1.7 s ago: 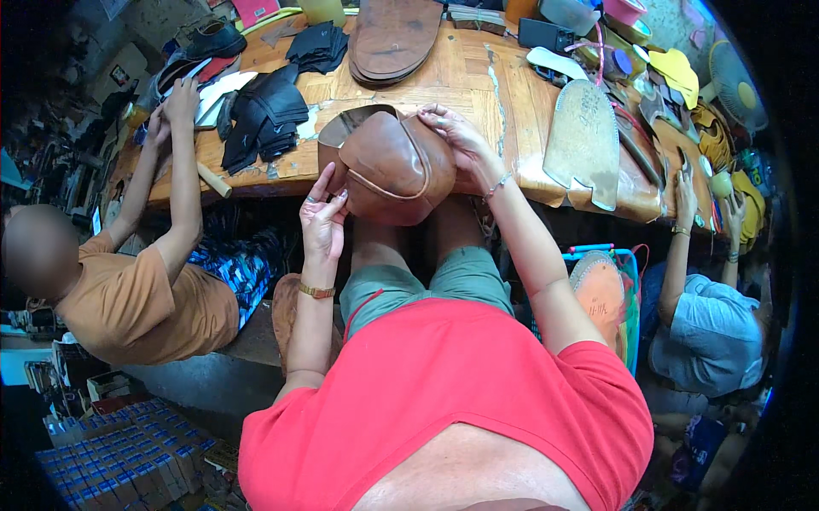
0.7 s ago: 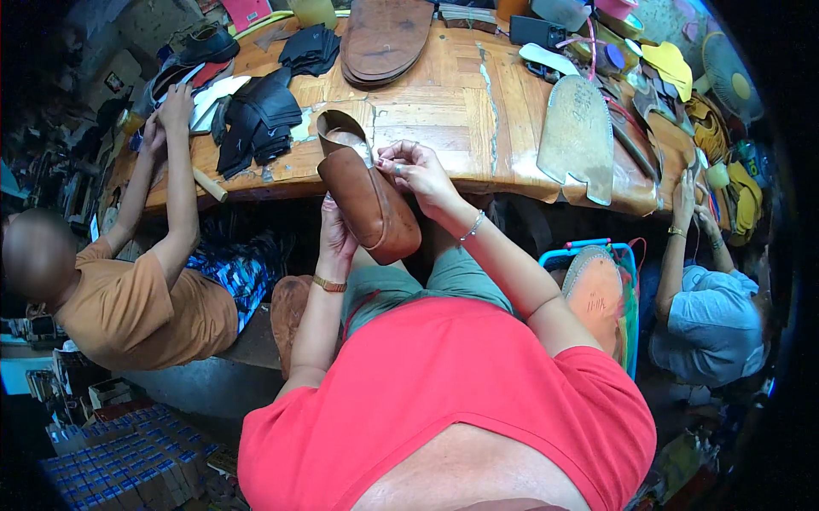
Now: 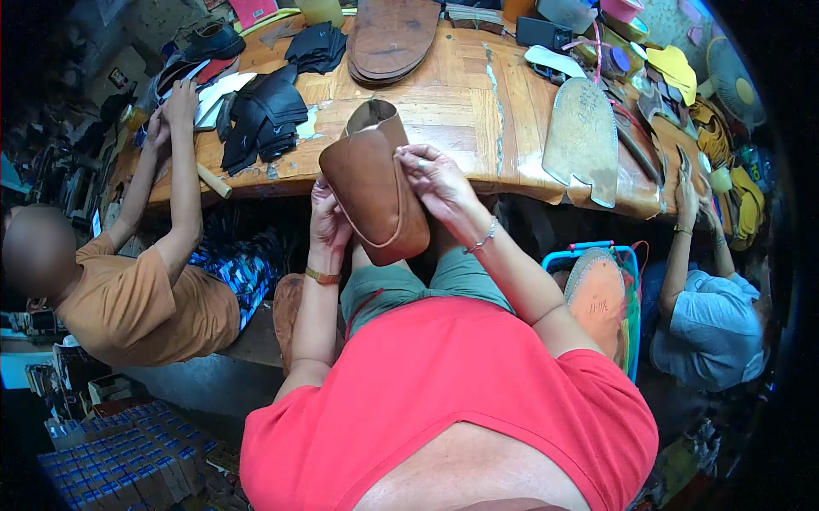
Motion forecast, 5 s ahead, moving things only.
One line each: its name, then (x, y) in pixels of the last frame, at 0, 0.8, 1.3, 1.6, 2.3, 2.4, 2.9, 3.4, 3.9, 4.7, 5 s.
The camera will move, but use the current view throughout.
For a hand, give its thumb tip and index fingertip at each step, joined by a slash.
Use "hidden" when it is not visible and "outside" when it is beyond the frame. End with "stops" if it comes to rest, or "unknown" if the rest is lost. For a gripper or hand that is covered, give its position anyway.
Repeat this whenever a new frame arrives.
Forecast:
brown leather shoe upper: (375, 188) (442, 136) (443, 110) (441, 108) (441, 106) (440, 107) (440, 106) (432, 112) (432, 114) (438, 112) (440, 111)
left hand: (342, 190)/(338, 166) (384, 147)/(376, 109) (391, 104)/(392, 74) (389, 102)/(389, 73) (388, 101)/(387, 72) (387, 101)/(386, 72) (389, 99)/(387, 70) (376, 106)/(374, 75) (378, 107)/(375, 77) (386, 102)/(381, 71) (389, 101)/(384, 72)
right hand: (407, 152)/(404, 149) (501, 95)/(495, 87) (494, 87)/(495, 81) (492, 88)/(495, 82) (495, 87)/(495, 82) (494, 86)/(494, 81) (494, 86)/(495, 81) (482, 91)/(485, 88) (481, 93)/(483, 90) (491, 92)/(491, 85) (493, 91)/(493, 85)

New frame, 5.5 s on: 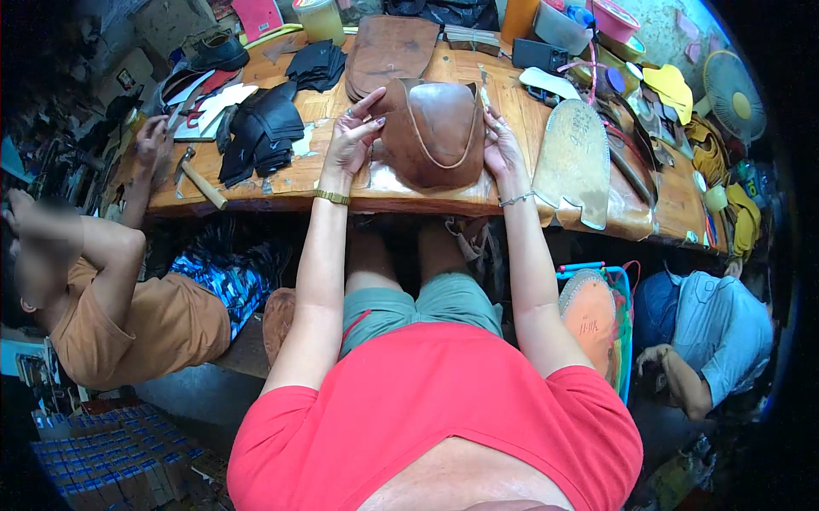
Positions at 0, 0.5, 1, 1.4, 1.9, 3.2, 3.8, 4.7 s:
left hand: (385, 120)/(382, 90) (384, 122)/(377, 83) (387, 127)/(384, 87) (381, 119)/(382, 93) (374, 110)/(377, 94) (385, 170)/(394, 130) (450, 118)/(430, 87) (432, 116)/(438, 81)
right hand: (487, 113)/(487, 106) (486, 112)/(486, 105) (489, 113)/(488, 105) (485, 111)/(482, 103) (470, 119)/(476, 98) (469, 117)/(476, 104) (475, 116)/(480, 100) (485, 114)/(489, 102)

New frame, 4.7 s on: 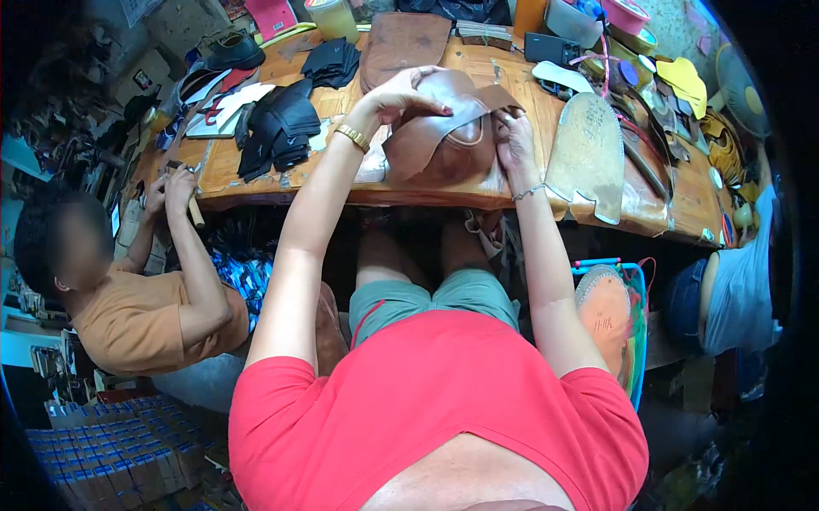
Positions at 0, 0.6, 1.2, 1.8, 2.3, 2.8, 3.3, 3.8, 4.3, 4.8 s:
brown leather shoe upper: (448, 130) (254, 45) (243, 105) stops
tan perforated pattern template: (586, 156) (586, 156) (586, 156) (586, 156) (586, 156) (586, 156) (586, 156) (586, 156) (557, 139) (640, 152)
flat rounded brown leather piece: (329, 330) (329, 330) (329, 330) (329, 330) (329, 330) (318, 340) (320, 343) (319, 335) (312, 290) (504, 100)
left hand: (444, 110)/(450, 76) (240, 38)/(222, 34) (227, 104)/(207, 116) (359, 134)/(354, 112) (316, 233)/(316, 214) (332, 328)/(297, 309) (321, 319)/(284, 309) (318, 315)/(286, 296) (312, 272)/(301, 264) (412, 64)/(389, 54)
right hand: (499, 108)/(502, 96) (493, 106)/(492, 97) (479, 108)/(479, 98) (572, 123)/(583, 111) (602, 159)/(620, 145) (589, 136)/(601, 126) (585, 136)/(595, 126) (586, 138)/(595, 128) (590, 143)/(603, 131) (665, 180)/(683, 179)

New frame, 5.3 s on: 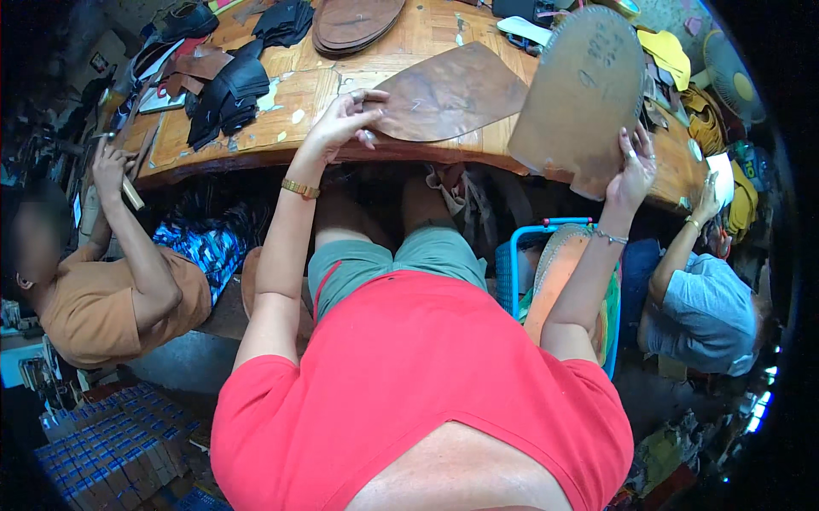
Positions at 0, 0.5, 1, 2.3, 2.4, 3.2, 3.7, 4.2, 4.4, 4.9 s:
tan perforated pattern template: (582, 102) (585, 94) (563, 91) (321, 104) (321, 105) (309, 114) (307, 119) (313, 114) (346, 103) (465, 13)
flat rounded brown leather piece: (445, 93) (427, 81) (445, 74) stops
silver pen: hidden hidden hidden (544, 66) (532, 64) (507, 47) (498, 51) (517, 50) (529, 50) (536, 33)
left hand: (383, 114)/(386, 99) (376, 114)/(373, 98) (425, 123)/(427, 106) (286, 95)/(306, 82) (283, 98)/(302, 83) (281, 99)/(293, 96) (281, 101)/(292, 104) (283, 101)/(299, 93) (304, 96)/(320, 80) (424, 8)/(447, 6)
right hand: (622, 135)/(635, 122) (624, 122)/(634, 113) (604, 121)/(613, 110) (533, 67)/(538, 62) (518, 62)/(518, 65) (493, 48)/(491, 52) (485, 56)/(490, 61) (504, 45)/(503, 48) (522, 45)/(516, 44) (551, 18)/(523, 20)

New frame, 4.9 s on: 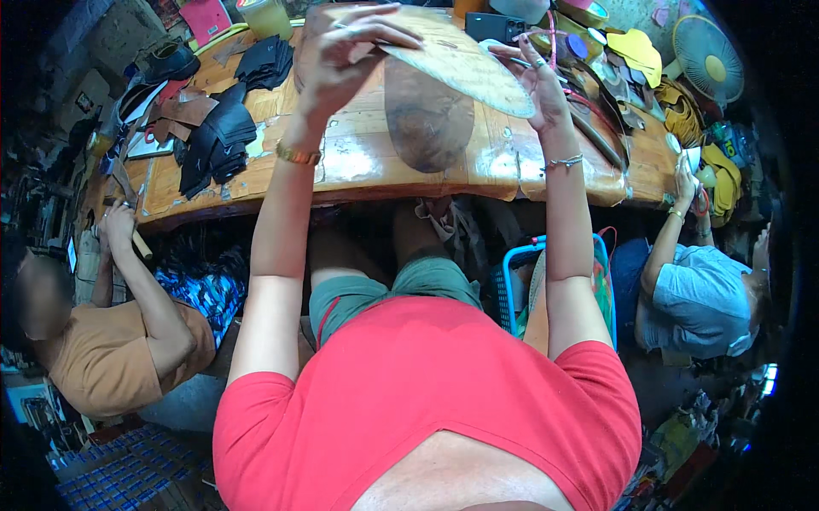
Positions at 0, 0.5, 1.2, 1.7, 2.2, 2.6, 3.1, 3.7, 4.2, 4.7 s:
tan perforated pattern template: (442, 54) (431, 102) (467, 103) (436, 111) (428, 109) stops
flat rounded brown leather piece: (429, 118) (429, 118) (411, 114) (390, 109) hidden hidden hidden hidden hidden hidden
silver pen: (509, 59) (485, 105) (483, 108) (482, 110) (485, 116) stops
left hand: (402, 51)/(424, 48) (383, 108)/(388, 80) (404, 163)/(388, 115) (405, 166)/(389, 103) (406, 167)/(391, 110) (403, 163)/(391, 110) (407, 161)/(387, 111) (407, 163)/(386, 106) (405, 161)/(389, 108) (404, 150)/(387, 111)
right hand: (523, 43)/(496, 46) (465, 106)/(477, 99) (413, 92)/(408, 84) (463, 116)/(484, 105) (457, 129)/(476, 113) (455, 133)/(475, 113) stops

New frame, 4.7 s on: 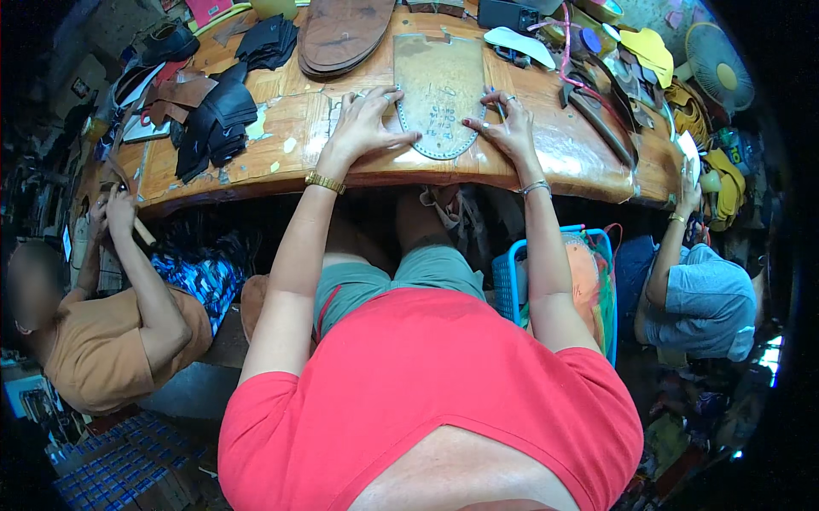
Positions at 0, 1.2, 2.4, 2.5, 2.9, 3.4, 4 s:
left hand: (414, 136)/(397, 95) (424, 119)/(414, 84) stops

